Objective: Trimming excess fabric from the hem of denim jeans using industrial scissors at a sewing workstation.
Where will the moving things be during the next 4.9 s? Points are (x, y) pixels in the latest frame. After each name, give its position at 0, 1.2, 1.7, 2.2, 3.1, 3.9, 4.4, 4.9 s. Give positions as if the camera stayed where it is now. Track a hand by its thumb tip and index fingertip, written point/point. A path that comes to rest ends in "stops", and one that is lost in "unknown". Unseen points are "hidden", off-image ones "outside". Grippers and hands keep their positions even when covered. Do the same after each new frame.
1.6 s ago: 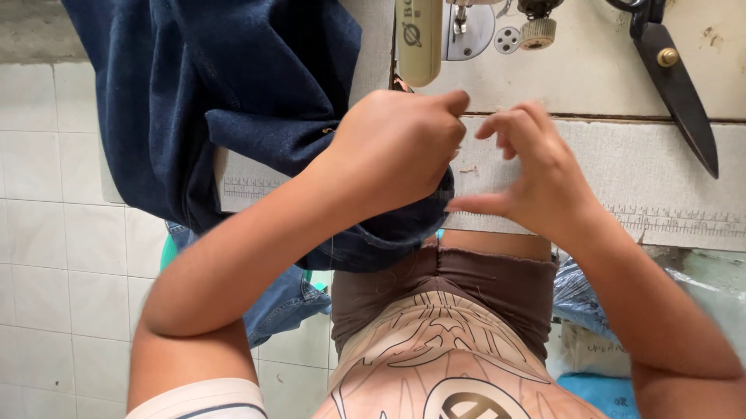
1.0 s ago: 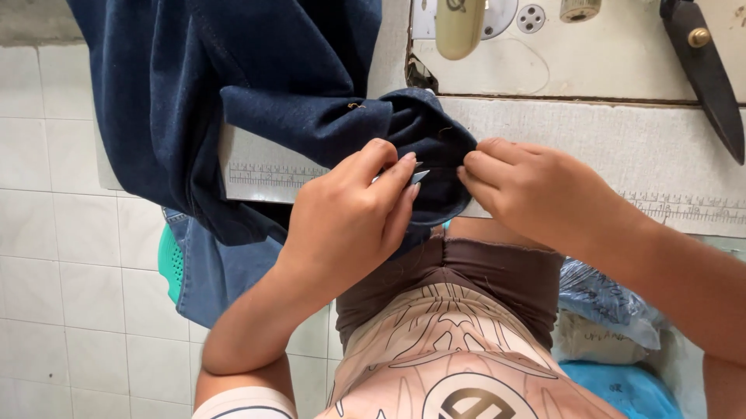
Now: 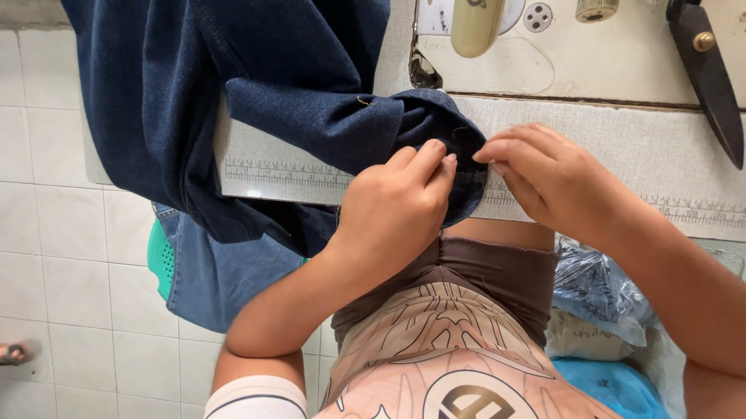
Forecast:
dark blue denim jeans: (239, 93) (250, 92) (251, 91) (252, 89) (275, 121) (289, 139) (308, 148) (323, 131)
small black thread snips: hidden (473, 178) (477, 174) (419, 158) (380, 302) (363, 257) (413, 224) (422, 215)
left hand: (446, 166)/(442, 170) (470, 174)/(464, 172) (465, 179)/(471, 170) (438, 168)/(436, 136) (411, 302)/(413, 282) (388, 234)/(371, 233) (436, 223)/(426, 204) (431, 206)/(431, 198)
right hand: (497, 166)/(479, 159) (520, 147)/(521, 149) (559, 154)/(542, 168) (616, 137)/(635, 84) (466, 182)/(441, 145) (546, 165)/(571, 143) (576, 133)/(627, 99) (492, 208)/(496, 205)

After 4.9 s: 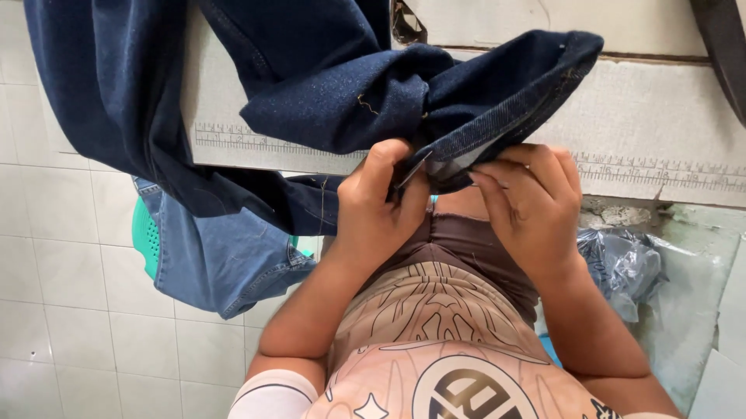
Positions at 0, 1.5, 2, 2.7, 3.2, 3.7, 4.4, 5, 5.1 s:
dark blue denim jeans: (291, 81) (300, 83) (258, 46) (231, 135) (248, 128) (359, 104) (318, 86) (348, 46) (351, 33)
small black thread snips: (406, 180) hidden (384, 16) outside stops
left hand: (414, 168)/(412, 158) (434, 188)/(442, 190) (410, 19)/outside (164, 176)/(138, 165) (273, 184)/(260, 182) (309, 4)/(286, 14) (389, 217)/(392, 214) (439, 174)/(451, 149) (442, 167)/(455, 144)
right hand: (480, 170)/(484, 168) (494, 164)/(494, 166) (584, 154)/(593, 158) (544, 262)/(503, 277) (370, 255)/(363, 185) (535, 128)/(528, 100) (548, 83)/(522, 92) (589, 69)/(592, 77) (581, 75)/(577, 78)

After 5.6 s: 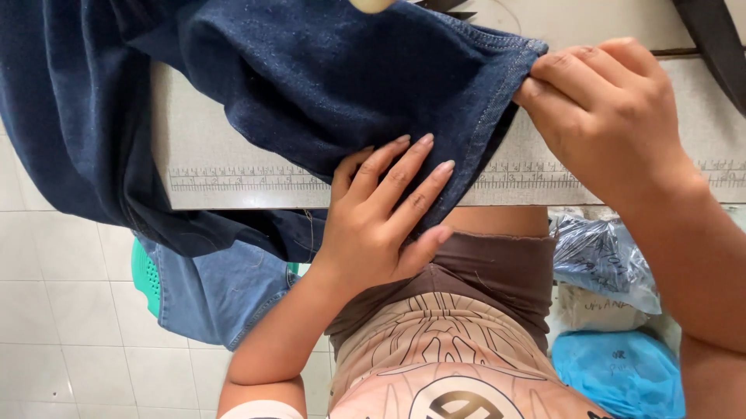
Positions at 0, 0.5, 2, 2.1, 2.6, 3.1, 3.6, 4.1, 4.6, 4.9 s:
dark blue denim jeans: (297, 76) (289, 82) (294, 75) (294, 75) (278, 88) (209, 77) (233, 82) (231, 75) (226, 78) (229, 81)
left hand: (450, 226)/(450, 169) (413, 234)/(433, 205) (359, 201)/(350, 175) (416, 230)/(420, 184) (430, 266)/(442, 239) (408, 58)/(400, 59) (428, 54)/(417, 62) (421, 51)/(405, 61) stops
right hand: (528, 60)/(532, 102) (537, 114)/(502, 111) (513, 185)/(495, 184) (540, 152)/(521, 138) (462, 227)/(461, 144) (479, 229)/(464, 208) (463, 210)/(473, 205) (669, 214)/(655, 210) (493, 190)/(483, 204) (585, 187)/(583, 185)

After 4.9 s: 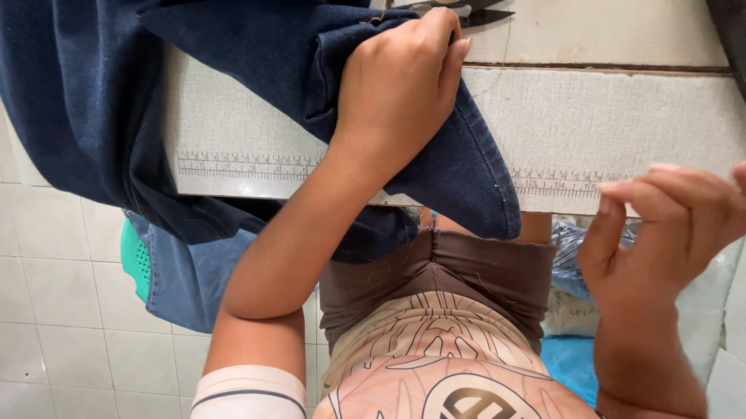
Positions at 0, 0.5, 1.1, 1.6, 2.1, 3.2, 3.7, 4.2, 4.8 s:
dark blue denim jeans: (251, 58) (254, 58) (250, 54) (255, 55) (260, 88) (40, 133) (40, 133) (137, 125) (234, 62)
left hand: (460, 44)/(442, 52) (461, 40)/(443, 50) (460, 43)/(447, 45) (462, 40)/(450, 42) (376, 246)/(307, 141) unknown
right hand: (616, 196)/(612, 193) (502, 169)/(501, 190) (566, 186)/(580, 173) (509, 187)/(509, 200) (643, 183)/(651, 182) outside outside (510, 7)/outside (391, 261)/(448, 193)

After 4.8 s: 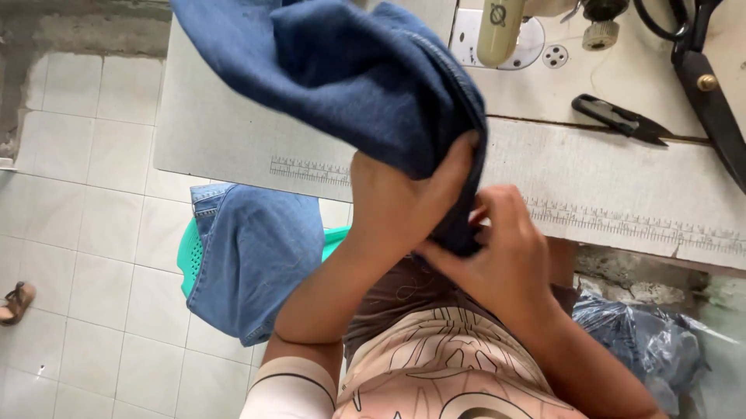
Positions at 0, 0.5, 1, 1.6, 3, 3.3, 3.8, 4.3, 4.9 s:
dark blue denim jeans: (361, 87) (399, 103) (347, 76) (353, 77) (381, 120) (371, 128) (375, 108) (390, 103) (400, 103)
left hand: (466, 138)/(435, 157) outside (471, 97)/(431, 59) (473, 83)/(442, 57) (367, 207)/(326, 169) (292, 71)/(256, 35) (482, 214)/(477, 198) (484, 223)/(472, 200) (531, 267)/(539, 257)
right hand: (427, 250)/(477, 201) (534, 110)/(537, 100) (469, 147)/(472, 120) (471, 165)/(490, 130) (456, 238)/(459, 232) (517, 239)/(521, 237) (561, 213)/(565, 192) (539, 215)/(554, 218) (564, 208)/(547, 224)

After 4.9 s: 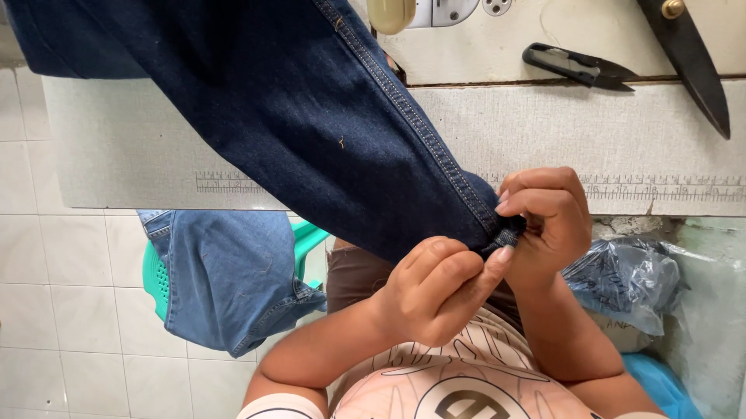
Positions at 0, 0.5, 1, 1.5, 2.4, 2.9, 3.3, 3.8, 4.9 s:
dark blue denim jeans: (297, 105) (311, 98) (311, 99) (305, 87) (302, 80) (294, 83) (312, 82) (316, 89) (296, 81)
left hand: (493, 268)/(501, 255) (484, 190)/(438, 220) (463, 194)/(418, 227) (453, 193)/(427, 199) (507, 157)/(477, 121) (410, 194)/(396, 178) (425, 167)/(434, 170) (424, 163)/(435, 166) (635, 78)/(675, 64)
right hand: (523, 191)/(507, 210) (475, 239)/(490, 241) (491, 257)/(497, 270) (486, 253)/(476, 236) (479, 232)/(461, 207) (430, 197)/(431, 169) (471, 179)/(465, 172) (470, 180)/(463, 164) (443, 202)/(431, 196)

